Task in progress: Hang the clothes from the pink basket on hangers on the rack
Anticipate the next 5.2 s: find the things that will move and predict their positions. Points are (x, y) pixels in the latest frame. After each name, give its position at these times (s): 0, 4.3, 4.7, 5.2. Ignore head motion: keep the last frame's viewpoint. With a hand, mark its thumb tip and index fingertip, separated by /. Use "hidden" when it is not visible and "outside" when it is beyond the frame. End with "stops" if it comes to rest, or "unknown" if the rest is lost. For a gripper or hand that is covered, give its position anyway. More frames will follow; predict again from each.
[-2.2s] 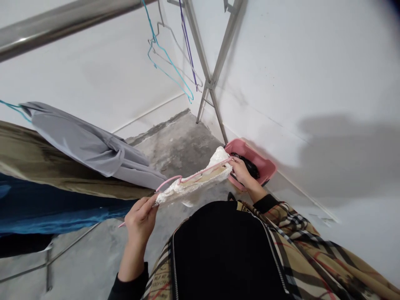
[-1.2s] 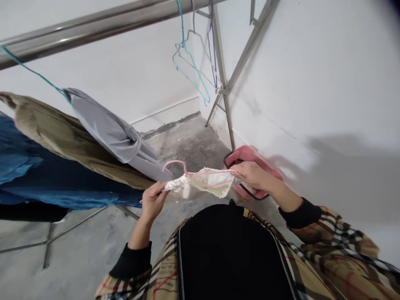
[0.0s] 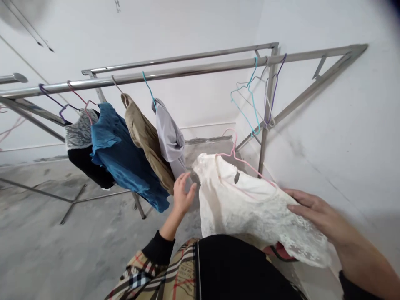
cream lace top: (250, 208) (201, 136) stops
pink hanger: (234, 157) (181, 96) stops
white top with blue trim: hidden (230, 187) (252, 185) (240, 201)
left hand: (195, 184)/(192, 175) (235, 175)/(239, 179) (240, 205)/(240, 196) (220, 168)/(219, 166)
right hand: (284, 204)/(271, 193) (240, 190)/(239, 185) (258, 184)/(255, 180) (258, 224)/(255, 218)

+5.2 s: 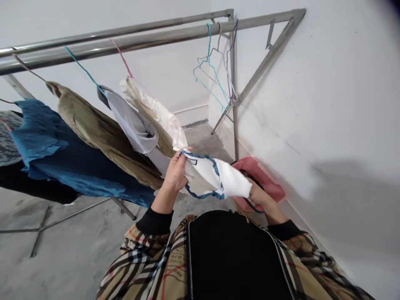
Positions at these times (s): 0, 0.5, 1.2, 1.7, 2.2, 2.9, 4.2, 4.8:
white top with blue trim: (216, 178) (204, 179) (226, 164) (234, 172) (205, 190) (199, 197) (199, 177) (207, 184)
turquoise hanger: (210, 73) (210, 73) (210, 73) (210, 73) (210, 73) (207, 72) (226, 183) (233, 173)
left hand: (190, 152)/(190, 150) (209, 147)/(208, 145) (186, 154)/(188, 148) (178, 160)/(180, 154) (192, 170)/(191, 172) (187, 180)/(182, 188) (189, 165)/(187, 161) (201, 178)/(201, 175)
right hand: (234, 192)/(232, 188) (211, 194)/(207, 183) (261, 149)/(257, 147) (275, 156)/(269, 156) (237, 161)/(238, 153) (210, 102)/(212, 96) (249, 193)/(243, 194) (240, 175)/(236, 178)

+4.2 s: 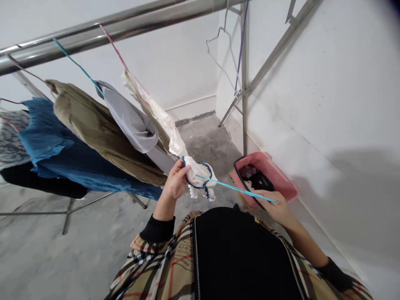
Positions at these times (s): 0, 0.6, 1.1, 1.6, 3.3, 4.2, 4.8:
white top with blue trim: (201, 178) (207, 185) (209, 187) (210, 180) (218, 191) (215, 181) (239, 186)
turquoise hanger: (230, 187) (239, 178) (261, 172) (221, 169) (229, 200) (222, 176) (224, 172)
left hand: (191, 165)/(189, 160) (204, 178)/(204, 176) (205, 180)/(211, 176) (182, 180)/(186, 175) (189, 200)/(189, 204) (186, 183)/(189, 180) (192, 172)/(194, 167)
right hand: (255, 196)/(248, 197) (246, 176)/(242, 180) (223, 184)/(225, 179) (250, 169)/(247, 170) (265, 168)/(262, 169) (257, 182)/(250, 173) (281, 184)/(274, 182)

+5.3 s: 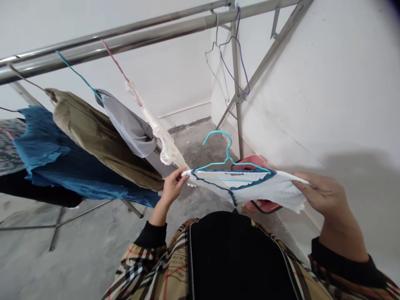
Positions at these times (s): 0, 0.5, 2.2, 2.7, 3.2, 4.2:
white top with blue trim: (244, 187) (242, 173) (186, 117) stops
turquoise hanger: (229, 167) (230, 135) hidden hidden hidden hidden
small plain white garment: hidden hidden (256, 183) (249, 187) (239, 188) (200, 192)
left hand: (188, 176)/(186, 169) (172, 178)/(167, 172) (234, 194)/(228, 195) (227, 206)/(220, 210) (230, 201)/(224, 205) (193, 178)/(191, 172)
right hand: (291, 181)/(285, 180) (285, 156)/(279, 153) (260, 195)/(260, 195) (242, 189)/(242, 189) unknown

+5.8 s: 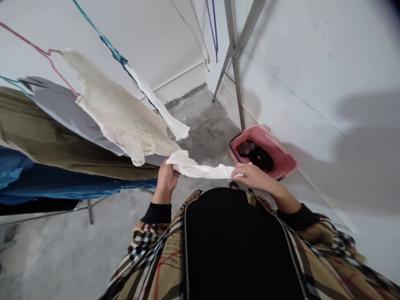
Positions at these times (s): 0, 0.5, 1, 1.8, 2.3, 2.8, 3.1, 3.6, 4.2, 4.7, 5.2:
small plain white garment: (200, 168) (187, 160) (206, 163) (224, 156) (228, 159) (226, 166) (222, 170) (209, 177) (221, 173) (231, 171) (239, 162)
left hand: (177, 158)/(177, 152) (182, 149)/(179, 146) (168, 154)/(165, 147) (186, 155)/(185, 162) (189, 156)/(187, 163) (191, 153)/(190, 156) (194, 156)/(185, 152) (207, 161)/(200, 153) (207, 164)/(207, 158) (220, 171)/(217, 156) (204, 172)/(198, 170)
right hand: (234, 178)/(231, 180) (210, 180)/(204, 162) (223, 151)/(221, 151) (251, 125)/(250, 126) (245, 131)/(240, 139) (236, 145)/(234, 153) (234, 156)/(232, 160) (220, 159)/(212, 152) (213, 160)/(209, 162) (233, 167)/(228, 168) (261, 140)/(258, 138)

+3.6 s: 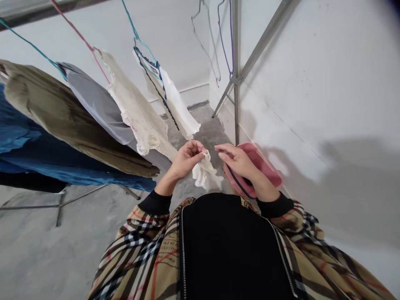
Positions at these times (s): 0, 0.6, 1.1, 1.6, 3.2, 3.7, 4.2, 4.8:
small plain white garment: (205, 173) (216, 172) (224, 172) (232, 164) (190, 180) (180, 193) (183, 179) (188, 173)
gray hanger: (205, 35) (205, 35) (205, 35) (205, 35) (205, 35) (199, 30) (208, 123) (219, 172)
left hand: (207, 155)/(202, 148) (204, 164)/(204, 159) (214, 173)/(213, 160) (200, 171)/(194, 169) (182, 162)/(180, 169) (176, 171)/(175, 179) (174, 162)/(176, 167) (179, 155)/(178, 152)
right hand: (218, 155)/(211, 150) (213, 153)/(208, 156) (230, 158)/(224, 162) (253, 142)/(251, 142) (221, 124)/(220, 114) (203, 47)/(202, 58) (225, 157)/(227, 158) (234, 173)/(231, 181)

